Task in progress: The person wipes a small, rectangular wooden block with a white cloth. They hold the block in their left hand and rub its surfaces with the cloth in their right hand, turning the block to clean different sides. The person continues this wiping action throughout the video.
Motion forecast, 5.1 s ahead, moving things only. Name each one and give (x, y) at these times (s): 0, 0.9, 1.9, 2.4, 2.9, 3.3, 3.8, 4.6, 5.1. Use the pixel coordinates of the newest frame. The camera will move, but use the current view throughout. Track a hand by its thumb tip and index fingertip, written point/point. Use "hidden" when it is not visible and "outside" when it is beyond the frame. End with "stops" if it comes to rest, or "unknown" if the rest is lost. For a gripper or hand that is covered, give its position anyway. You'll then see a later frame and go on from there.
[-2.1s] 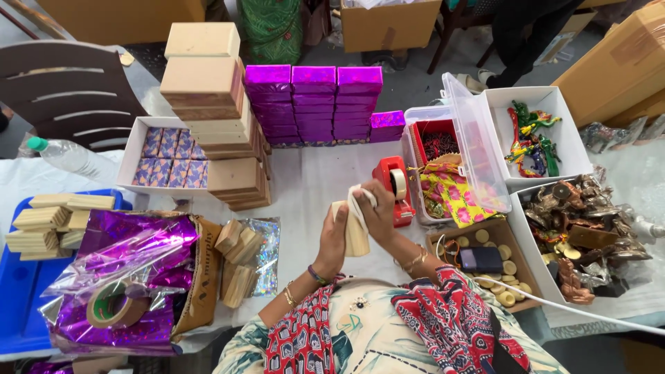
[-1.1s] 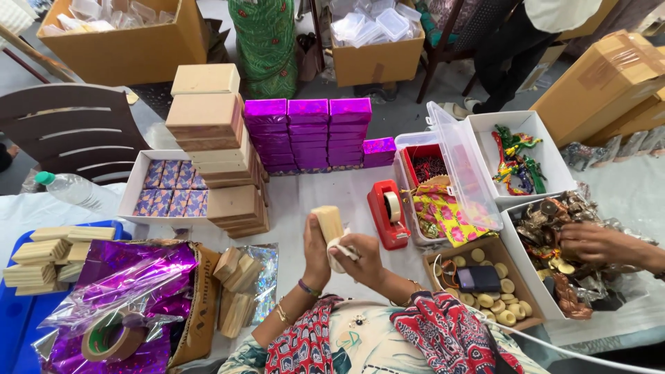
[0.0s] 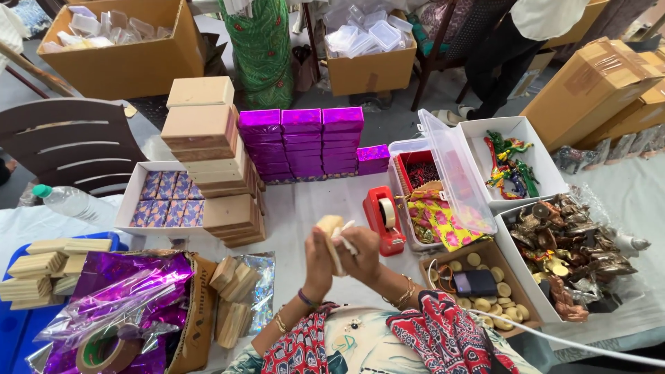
small light wooden block: (332, 239) (333, 246) (325, 236) (331, 246) (351, 250) (343, 243) (344, 241) (345, 243) (338, 251)
white cloth: (342, 236) (338, 243) (333, 254) (347, 259) (361, 235) (348, 227) (346, 221) (347, 224) (340, 239)
left hand: (312, 228)/(337, 228) (310, 230)/(339, 230) (302, 228)/(327, 224) (308, 240)/(331, 230) (365, 265)/(365, 235) (356, 264)/(354, 234) (355, 261)/(344, 220) (355, 264)/(341, 220) (354, 264)/(346, 229)
right hand: (337, 240)/(344, 238) (327, 245)/(337, 243) (324, 256)/(336, 253) (348, 224)/(338, 229) (360, 222)/(358, 222) (340, 227)/(331, 218) (338, 223)/(329, 212) (338, 221)/(328, 209) (333, 245)/(324, 233)

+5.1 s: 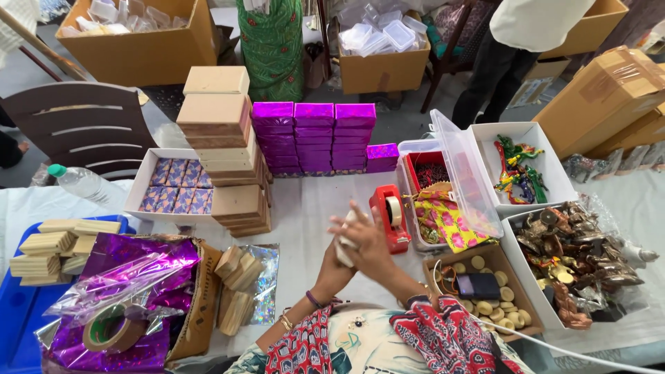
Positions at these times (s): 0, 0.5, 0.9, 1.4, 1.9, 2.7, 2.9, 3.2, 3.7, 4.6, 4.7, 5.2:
small light wooden block: (344, 247) (343, 248) (355, 238) (358, 237) (357, 251) (327, 216) (328, 222) (318, 212) (319, 216) (355, 246) (355, 237) (340, 225)
white cloth: (347, 235) (349, 233) (366, 215) (382, 207) (352, 209) (340, 234) (345, 222) (336, 233) (340, 234) (357, 214) (357, 203) (345, 201)
left hand: (359, 261)/(353, 226) (359, 261)/(355, 234) (363, 259)/(355, 221) (370, 245)/(355, 229) (346, 231)/(353, 228) (322, 217)/(329, 211) (330, 222)/(335, 212) (312, 213)/(321, 204) (314, 216)/(319, 207) (341, 223)/(361, 230) (344, 223)/(361, 224) (334, 218)/(343, 208)
right hand: (339, 240)/(331, 228) (335, 250)/(326, 238) (361, 204)/(357, 207) (375, 196)/(370, 196) (350, 211)/(349, 186) (337, 241)/(341, 212) (338, 223)/(338, 192) (335, 236)/(338, 206) (334, 238)/(341, 205) (362, 202)/(348, 213) (361, 192)/(350, 205) (343, 204)/(343, 176)

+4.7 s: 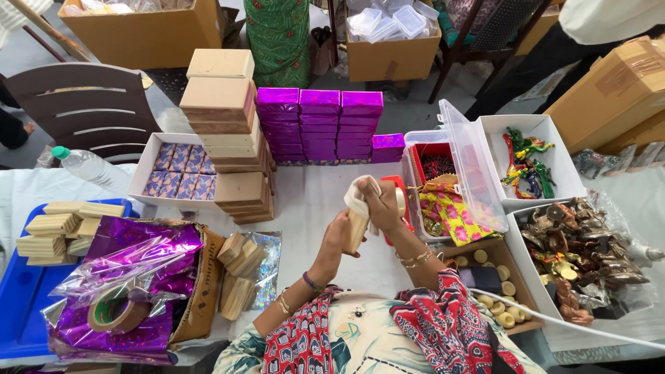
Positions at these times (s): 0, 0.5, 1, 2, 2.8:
small light wooden block: (356, 228) (342, 214) (348, 220) (324, 202) (328, 218)
white cloth: (359, 193) (347, 190) (355, 188) (347, 211) (345, 221)
left hand: (346, 213)/(363, 214) (336, 208)/(346, 197) (341, 211)/(354, 197) (320, 195)/(322, 181) (319, 206)/(335, 202)
right hand: (364, 182)/(353, 194) (346, 194)/(346, 165) (360, 189)/(354, 163) (344, 202)/(342, 187) (346, 224)/(339, 214)

